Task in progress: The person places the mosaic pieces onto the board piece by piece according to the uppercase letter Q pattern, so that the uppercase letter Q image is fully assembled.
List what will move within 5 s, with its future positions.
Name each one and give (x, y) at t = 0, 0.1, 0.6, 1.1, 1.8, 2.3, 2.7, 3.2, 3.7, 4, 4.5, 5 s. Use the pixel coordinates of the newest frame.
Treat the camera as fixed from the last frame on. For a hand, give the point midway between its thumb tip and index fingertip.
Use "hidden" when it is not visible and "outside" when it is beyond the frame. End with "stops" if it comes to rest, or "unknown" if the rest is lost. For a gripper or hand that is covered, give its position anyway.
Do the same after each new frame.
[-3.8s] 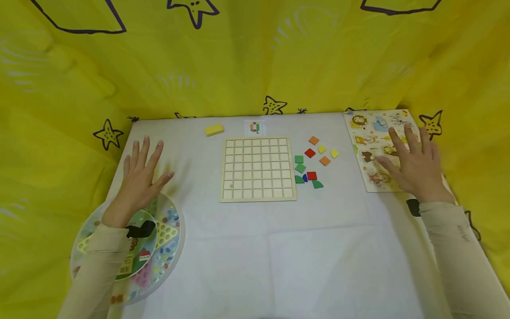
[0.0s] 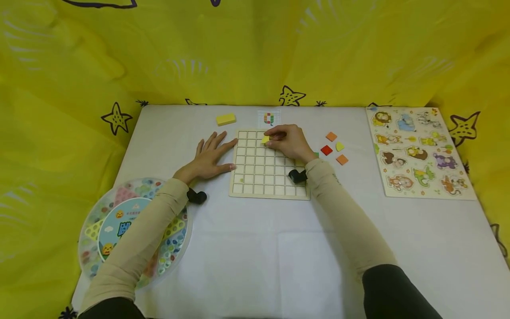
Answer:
right hand: (269, 139) (268, 140) (266, 141) (265, 141) (265, 143) (265, 143) (265, 143) (265, 143) (267, 141) (283, 138) (323, 145) (330, 152)

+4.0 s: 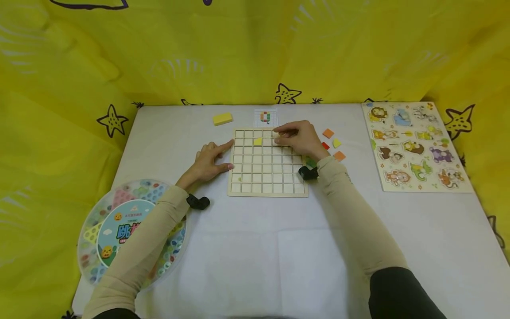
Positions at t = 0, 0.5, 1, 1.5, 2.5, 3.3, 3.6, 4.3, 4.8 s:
red square mosaic tile: (325, 146) (324, 147) (323, 147) (323, 147) (315, 137) (286, 136) (275, 138) (269, 141) (268, 141)
right hand: (279, 136) (320, 142) (327, 148) (327, 148) (319, 137) (291, 136) (280, 138) (274, 141) (273, 142)

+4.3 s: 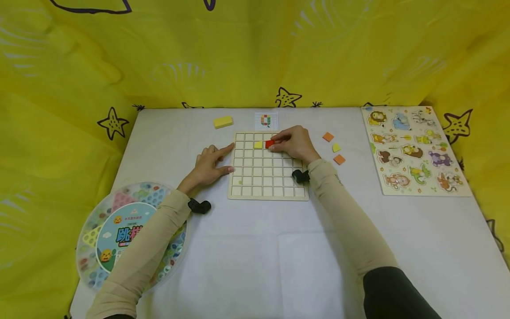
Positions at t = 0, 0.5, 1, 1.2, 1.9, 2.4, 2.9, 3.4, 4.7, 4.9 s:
yellow quarter-circle mosaic tile: (336, 148) (336, 148) (336, 148) (336, 148) (336, 148) (336, 148) (336, 148) (335, 148) (317, 137) (309, 136)
right hand: (274, 144) (273, 145) (273, 145) (273, 145) (277, 144) (312, 142) (339, 149) (339, 149) (323, 137) (314, 135)

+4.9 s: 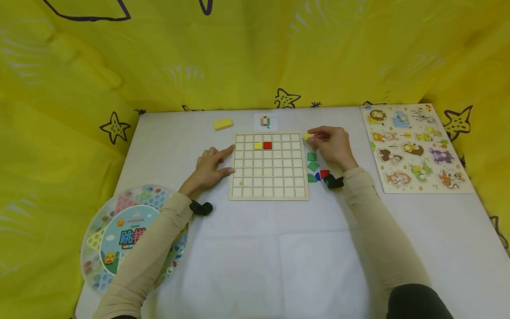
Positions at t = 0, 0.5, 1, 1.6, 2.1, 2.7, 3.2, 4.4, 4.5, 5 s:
yellow quarter-circle mosaic tile: (308, 136) (292, 137) (281, 143) (277, 145) stops
right hand: (313, 135) (296, 137) (285, 142) (281, 146) (281, 146) (287, 141) (315, 141) (317, 157) (316, 157) (313, 145)

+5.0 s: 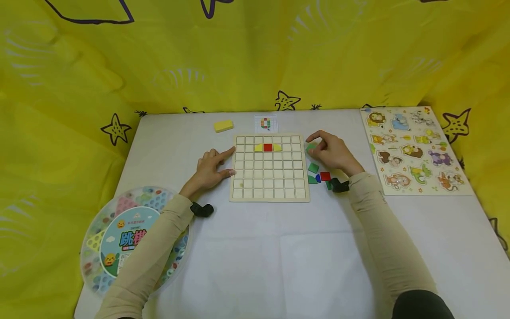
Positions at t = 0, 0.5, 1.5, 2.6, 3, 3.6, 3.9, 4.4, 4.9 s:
green square mosaic tile: (311, 148) (294, 149) (280, 155) stops
green square mosaic tile: (313, 168) (313, 168) (313, 168) (313, 168) (313, 168) (312, 167) (313, 167) (314, 160) (307, 155)
right hand: (313, 147) (300, 149) (284, 155) (284, 155) (301, 154) (316, 165) (316, 167) (316, 160) (313, 155)

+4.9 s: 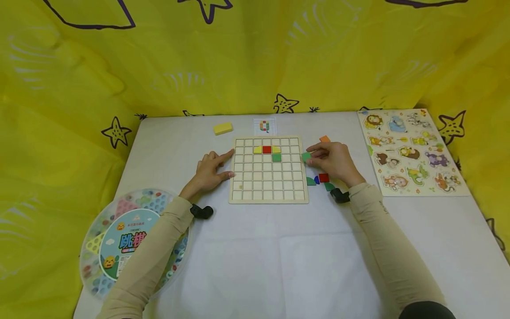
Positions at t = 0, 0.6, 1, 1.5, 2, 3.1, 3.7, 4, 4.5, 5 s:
green square mosaic tile: (306, 157) (292, 157) (282, 161) (279, 164) stops
orange square mosaic tile: (324, 139) (324, 139) (324, 139) (324, 139) (324, 139) hidden (325, 140) (323, 141) (321, 144) (313, 145)
right hand: (312, 157) (298, 158) (288, 163) (284, 165) (283, 167) (310, 150) (330, 140) (329, 141) (327, 145) (316, 143)

